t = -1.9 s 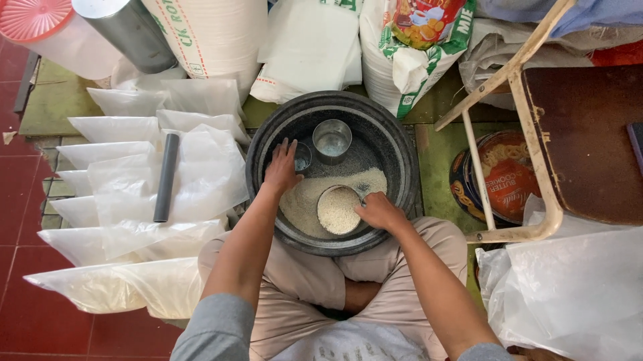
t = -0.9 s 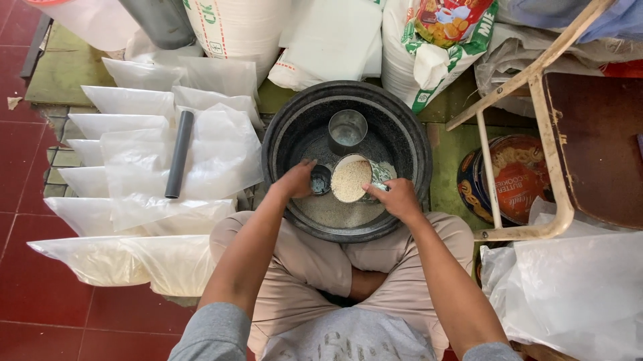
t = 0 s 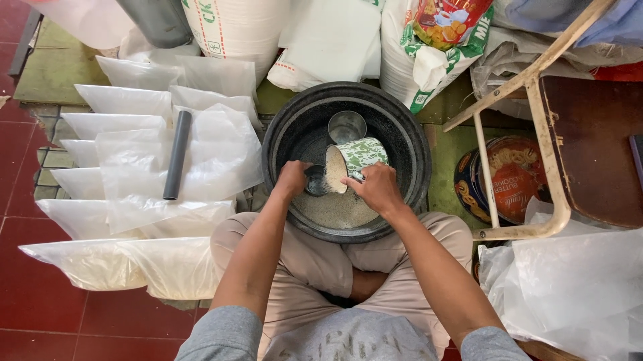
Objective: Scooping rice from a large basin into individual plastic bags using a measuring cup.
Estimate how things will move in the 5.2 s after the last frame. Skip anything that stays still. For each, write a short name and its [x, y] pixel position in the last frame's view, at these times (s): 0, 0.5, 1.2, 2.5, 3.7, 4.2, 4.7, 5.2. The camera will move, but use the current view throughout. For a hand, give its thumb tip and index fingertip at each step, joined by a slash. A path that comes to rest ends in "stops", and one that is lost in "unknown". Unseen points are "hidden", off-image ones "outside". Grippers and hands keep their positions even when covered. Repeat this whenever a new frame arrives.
green and white enamel mug: [356, 163] [354, 155] [353, 147] [346, 144] [478, 130] [456, 146] stops
left hand: [305, 175]/[311, 164] [305, 176]/[310, 165] [305, 177]/[309, 167] [301, 172]/[310, 165] [300, 174]/[308, 159] [303, 170]/[312, 159] [263, 147]/[258, 138] [181, 176]/[166, 173]
right hand: [342, 181]/[367, 188] [338, 179]/[357, 180] [338, 178]/[357, 176] [339, 179]/[356, 176] [484, 145]/[474, 148] [460, 153]/[447, 160] [434, 162]/[450, 156] [390, 180]/[404, 168]

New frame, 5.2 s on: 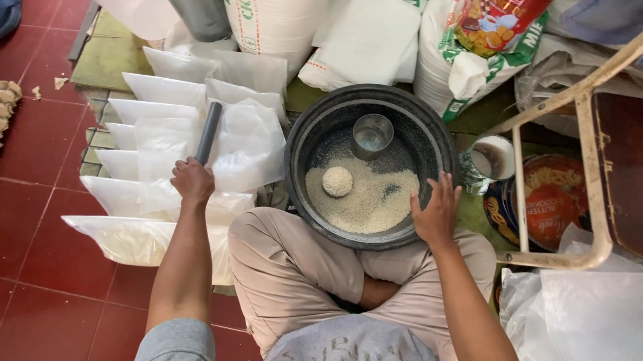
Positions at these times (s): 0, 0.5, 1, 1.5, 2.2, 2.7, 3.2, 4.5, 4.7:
gray plastic pipe: [206, 140] [313, 146] [356, 175] [355, 172] [351, 178] [351, 174] [352, 183] [348, 192] [348, 192]
left hand: [208, 169]/[194, 165] [273, 162]/[279, 143] [331, 173]/[330, 159] [320, 163]/[330, 152] [317, 162]/[321, 160] [318, 161]/[325, 155] [318, 162]/[315, 166] [309, 171]/[311, 175] [308, 171]/[310, 176]
right hand: [413, 192]/[429, 181] [396, 191]/[415, 165] [387, 197]/[391, 182] [388, 191]/[389, 179] [384, 198]/[384, 186] [385, 194]/[385, 181] [382, 201]/[382, 189] [381, 209]/[379, 197] [380, 208]/[378, 196]

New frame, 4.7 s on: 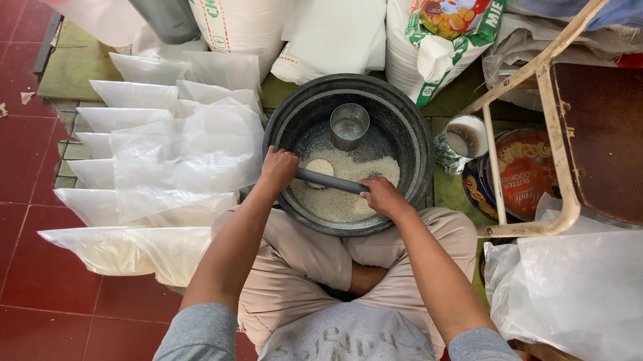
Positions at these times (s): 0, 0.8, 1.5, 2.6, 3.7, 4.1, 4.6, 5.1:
gray plastic pipe: [328, 180] [290, 130] [167, 128] [165, 142] [185, 142] stops
empty translucent plastic bag: [187, 157] [187, 157] [187, 157] [293, 41] [339, 53] [343, 51] [336, 37] [333, 40]
left hand: [287, 164]/[290, 169] [256, 157]/[250, 144] [172, 164]/[162, 172] [171, 175]/[167, 184] [253, 149]/[232, 134] [289, 155]/[280, 147] [285, 160]/[278, 155] [282, 156]/[279, 156]
right hand: [360, 193]/[357, 182] [364, 169]/[372, 151] [297, 177]/[298, 166] [358, 57]/[366, 42] [386, 122]/[394, 114] [360, 131]/[368, 122] [374, 105]/[395, 88] [310, 197]/[316, 155]

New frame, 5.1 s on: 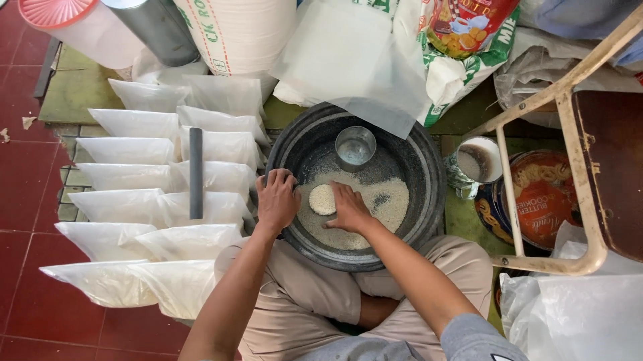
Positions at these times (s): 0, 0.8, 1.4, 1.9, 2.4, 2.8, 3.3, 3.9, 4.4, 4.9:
small dark measuring cup: [323, 200] [360, 182] [388, 155] [382, 148] [378, 148] [376, 147] [374, 148] [373, 146] [371, 141] [375, 140]
right hand: [324, 226]/[331, 181] [347, 204]/[368, 164] [376, 171]/[401, 135] [373, 163]/[394, 129] [373, 161]/[391, 127] [374, 160]/[388, 126] [376, 161]/[383, 125] [380, 160]/[376, 122] [382, 146]/[374, 112] [389, 142]/[378, 115]

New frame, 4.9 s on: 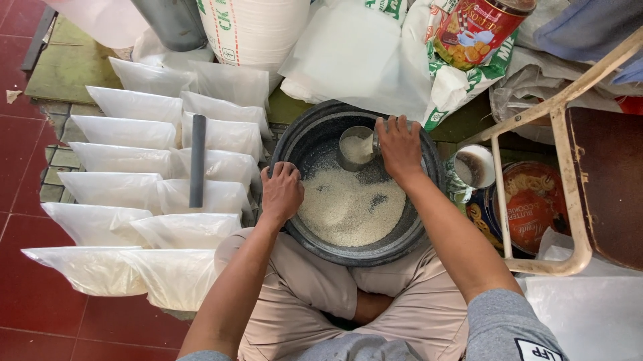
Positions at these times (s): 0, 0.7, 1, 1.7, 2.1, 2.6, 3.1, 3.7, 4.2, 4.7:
green and white enamel mug: [470, 171] [470, 171] [470, 171] [470, 171] [470, 171] [470, 171] [467, 167] [480, 178] [388, 187] [379, 179]
small dark measuring cup: [377, 141] [371, 138] [375, 138] [316, 159] stops
left hand: [297, 181]/[297, 181] [297, 183]/[296, 182] [297, 182]/[297, 180] [293, 177]/[300, 171] [294, 175]/[300, 171] [302, 181]/[299, 175] [303, 182]/[300, 179] [302, 184]/[298, 182] [311, 190]/[312, 187] [315, 200]/[310, 182]
right hand: [389, 144]/[381, 117] [381, 140]/[370, 116] [377, 152]/[382, 116] [313, 176]/[327, 144] [327, 197]/[335, 166] [422, 186]/[427, 184] [469, 179]/[465, 185] [478, 198]/[470, 205] [405, 195]/[418, 211] [370, 203]/[385, 201]

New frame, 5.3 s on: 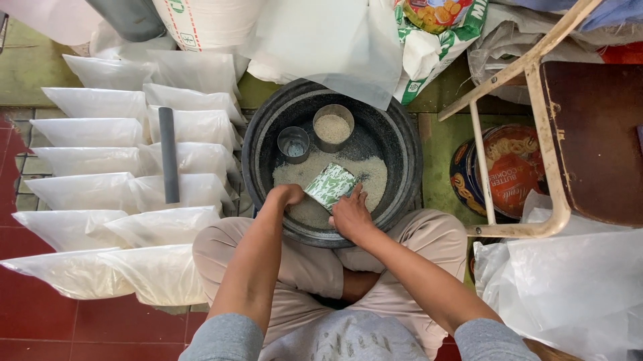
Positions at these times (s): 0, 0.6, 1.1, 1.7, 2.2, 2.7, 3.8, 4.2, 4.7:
green and white enamel mug: [332, 188] [308, 206] [341, 177] [375, 148] [349, 154] [339, 148] [334, 140] [331, 137] [327, 134]
small dark measuring cup: [293, 144] [293, 144] [292, 146] [304, 164] [306, 178] stops
left hand: [299, 193]/[295, 194] [316, 192]/[312, 193] [285, 164]/[280, 130] [303, 185]/[297, 146] [288, 175]/[289, 164] [291, 174]/[290, 171] stops
right hand: [330, 219]/[346, 209] [323, 214]/[339, 225] [359, 191]/[362, 201] [385, 173]/[401, 191] [352, 177]/[380, 189] [335, 182]/[358, 183] [331, 175]/[348, 172] [330, 175]/[346, 170] [326, 173]/[344, 169]

